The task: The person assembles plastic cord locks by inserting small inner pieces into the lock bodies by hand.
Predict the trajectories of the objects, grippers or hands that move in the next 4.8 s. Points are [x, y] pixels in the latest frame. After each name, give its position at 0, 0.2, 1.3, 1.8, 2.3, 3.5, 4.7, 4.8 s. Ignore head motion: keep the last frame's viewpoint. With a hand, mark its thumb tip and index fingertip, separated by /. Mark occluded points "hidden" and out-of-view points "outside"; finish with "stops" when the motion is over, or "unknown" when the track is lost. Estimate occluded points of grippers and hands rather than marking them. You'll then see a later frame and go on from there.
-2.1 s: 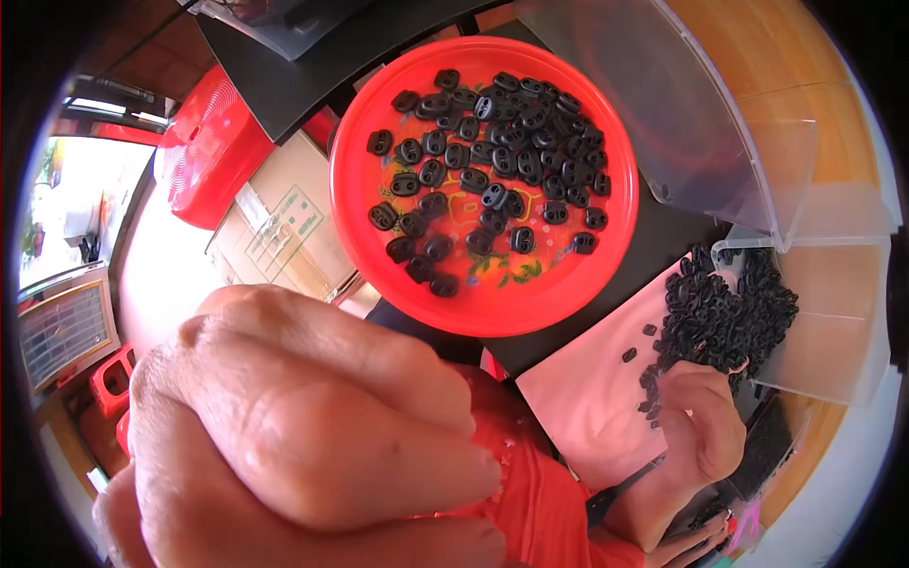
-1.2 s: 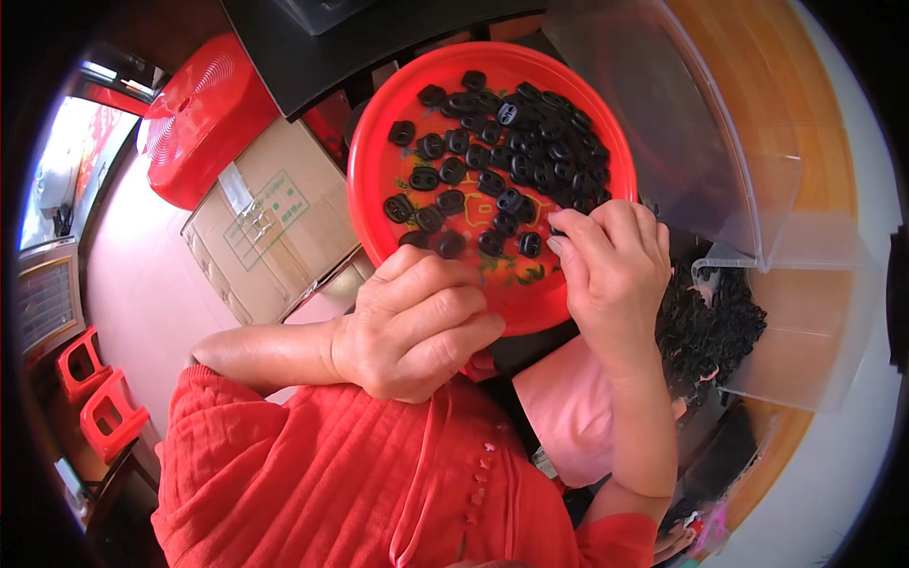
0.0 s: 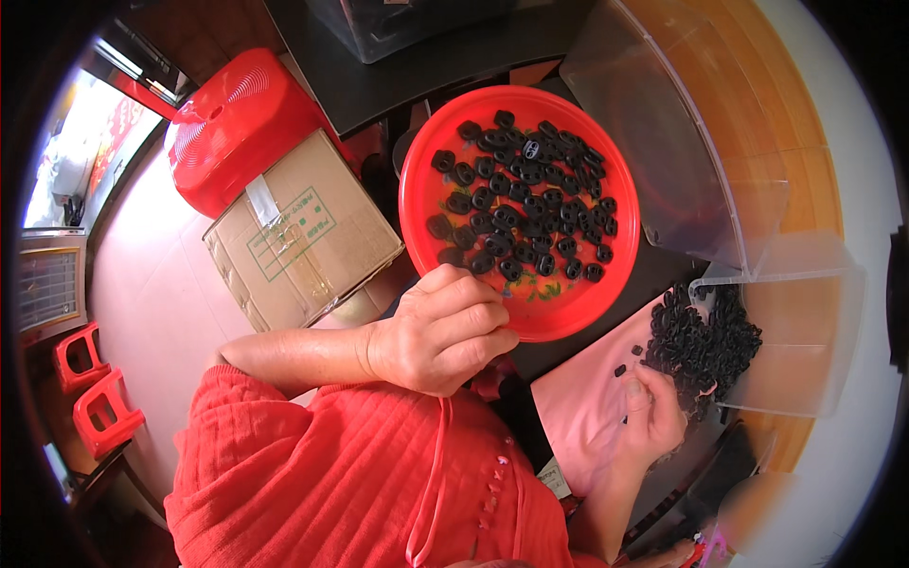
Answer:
left hand: [487, 336]/[510, 333] [485, 337]/[508, 334] [617, 357]/[633, 360] [629, 377]/[644, 378] [621, 378]/[632, 389] [620, 410]/[631, 408] [630, 461]/[624, 460] [629, 461]/[629, 456]
right hand: [635, 380]/[643, 368] [634, 374]/[642, 360] outside [583, 516]/[593, 507] [609, 438]/[617, 436] [647, 460]/[652, 463] [631, 470]/[636, 469] [636, 472]/[641, 472]

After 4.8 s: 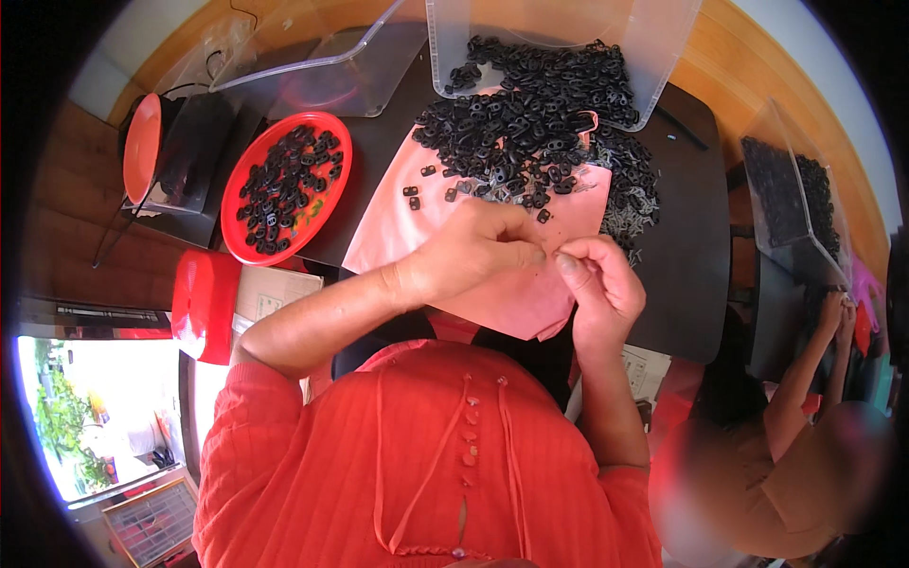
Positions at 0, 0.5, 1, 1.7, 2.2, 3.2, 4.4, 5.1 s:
small black cord lock insert: hidden hidden [518, 216] [441, 240] [435, 241] [436, 258] [434, 227] [394, 223]
left hand: [535, 256]/[534, 252] [531, 211]/[542, 205] [505, 215]/[512, 225] [432, 240]/[441, 245] [432, 246]/[438, 245] [429, 260]/[433, 260] [429, 232]/[434, 236] [387, 225]/[394, 227]
right hand: [559, 259]/[564, 255] [579, 256]/[584, 250] [530, 226]/[536, 220] [451, 240]/[452, 236] [448, 241]/[447, 237] [442, 263]/[450, 261] [514, 171]/[508, 159] [481, 232]/[465, 223]

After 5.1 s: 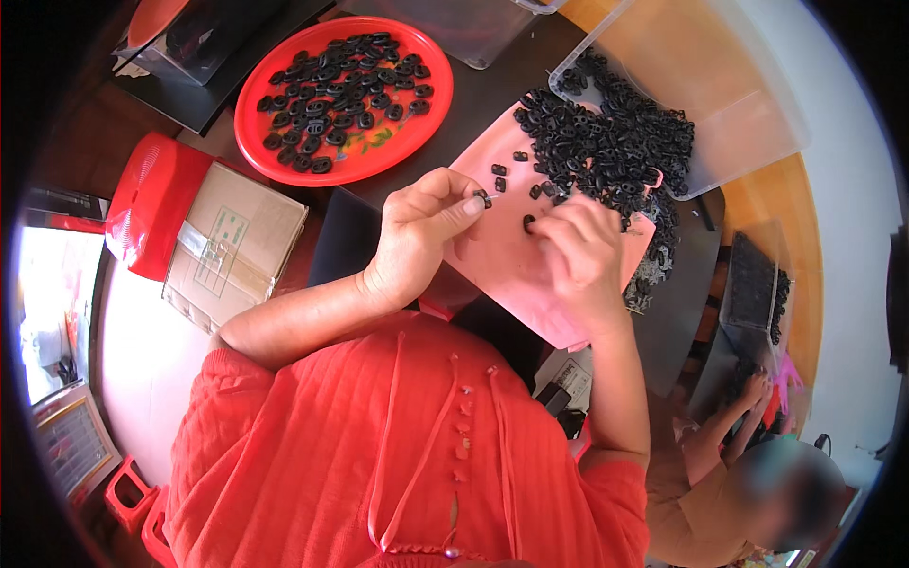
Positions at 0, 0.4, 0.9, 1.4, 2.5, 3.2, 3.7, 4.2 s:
small black cord lock insert: [483, 199] [485, 203] [488, 203] [498, 211] [499, 210] [508, 209] [510, 210] hidden
black oval cord lock body: [528, 223] [526, 222] [520, 225] hidden [537, 202] [528, 205] [520, 208] [522, 228]
left hand: [476, 198]/[480, 203] [480, 205]/[481, 208] [483, 206]/[484, 210] [494, 213]/[493, 216] [495, 214]/[494, 220] [507, 210]/[502, 216] [508, 216]/[505, 220] [520, 252]/[531, 213]
right hand: [553, 239]/[547, 227] [541, 223]/[546, 216] [534, 235]/[527, 225] [514, 217]/[522, 212] [537, 209]/[545, 209] [537, 206]/[541, 199] [530, 209]/[529, 198] [541, 218]/[548, 190]

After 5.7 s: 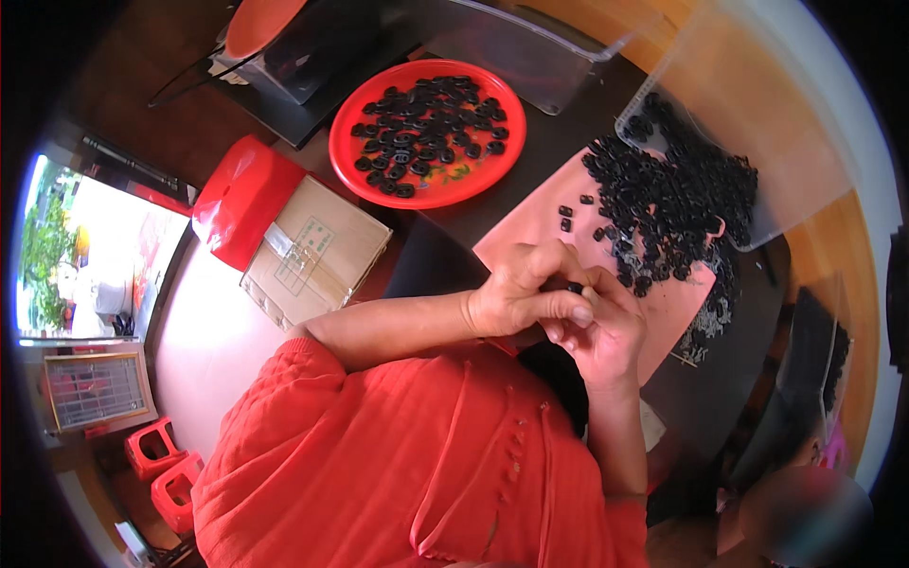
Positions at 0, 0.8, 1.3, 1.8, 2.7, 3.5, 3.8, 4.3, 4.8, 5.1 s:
left hand: [582, 311]/[578, 287] [593, 271]/[598, 266] [635, 309]/[640, 303] [650, 294]/[657, 290] [618, 276]/[615, 273] [598, 319]/[596, 329] [599, 311]/[595, 322] [554, 227]/[556, 216] [554, 226]/[553, 219] [559, 233]/[563, 225]
right hand: [595, 286]/[576, 288] [685, 325]/[682, 320] [685, 333]/[687, 335] [677, 314]/[678, 316] [639, 291]/[631, 298] [610, 333]/[622, 327] [610, 327]/[623, 322] [619, 324]/[624, 323] stops

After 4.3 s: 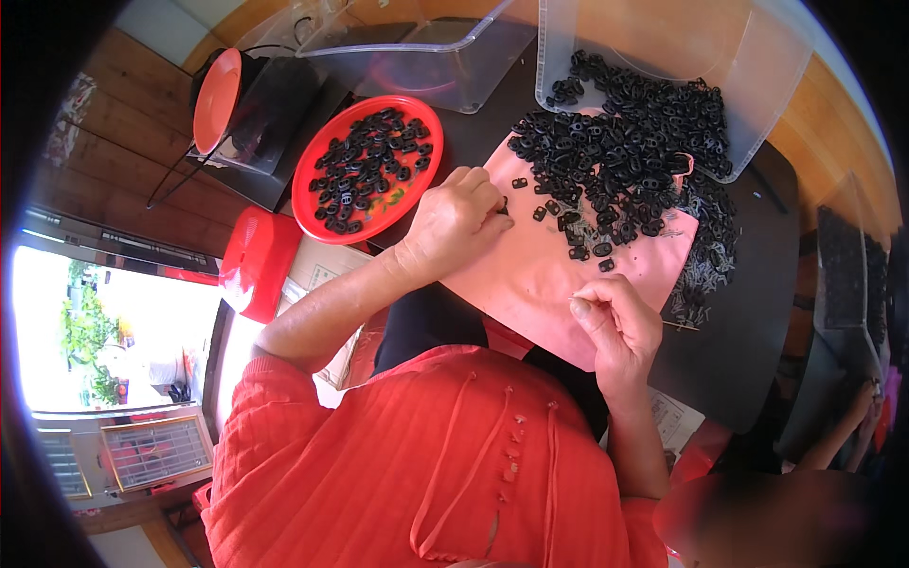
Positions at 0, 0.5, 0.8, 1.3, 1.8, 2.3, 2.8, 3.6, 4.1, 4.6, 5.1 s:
small black cord lock insert: [503, 210] [508, 213] [512, 218] [523, 230] [537, 244] [534, 247] [536, 242] [535, 245] [534, 251] [533, 246] [534, 257]
left hand: [498, 220]/[495, 209] [496, 220]/[492, 213] [505, 225]/[505, 216] [521, 234]/[517, 225] [530, 241]/[537, 249] [528, 248]/[534, 253] [529, 249]/[533, 248] [529, 251]/[532, 250] [530, 259]/[530, 254] [530, 252]/[530, 252] [531, 262]/[536, 259]
right hand: [578, 303]/[584, 300] [582, 300]/[589, 300] [580, 301]/[587, 301] [583, 289]/[588, 288] [555, 251]/[560, 252] [545, 249]/[554, 253] [547, 248]/[554, 253] [549, 250]/[554, 254] [548, 254]/[553, 255] [550, 255]/[554, 250] [548, 258]/[552, 260]

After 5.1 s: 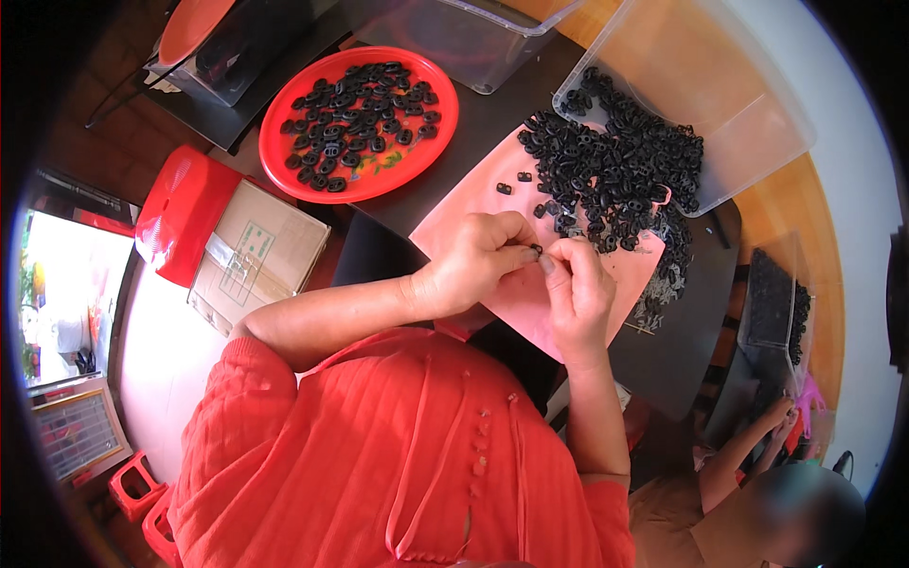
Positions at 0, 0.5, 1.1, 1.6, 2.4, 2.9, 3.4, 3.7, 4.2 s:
small black cord lock insert: [535, 251] [531, 239] [509, 215] [486, 193] [472, 199] [477, 200] [482, 205] [485, 205] [492, 212]
black oval cord lock body: hidden hidden hidden [479, 255] [479, 255] [479, 255] [479, 255] [495, 250] [503, 247]
left hand: [529, 255]/[531, 252] [527, 243]/[524, 244] [502, 216]/[506, 223] [477, 195]/[484, 202] [462, 198]/[472, 204] [462, 199]/[468, 206] [477, 205]/[480, 209] [479, 207]/[482, 212] [486, 213]/[489, 217]
right hand: [551, 255]/[555, 258] [576, 177]/[574, 171] [573, 209]/[570, 197] [544, 253]/[546, 246] [508, 374]/[486, 344] [541, 456]/[512, 445] [522, 256]/[515, 240] [526, 254]/[523, 243] [528, 244]/[524, 237]

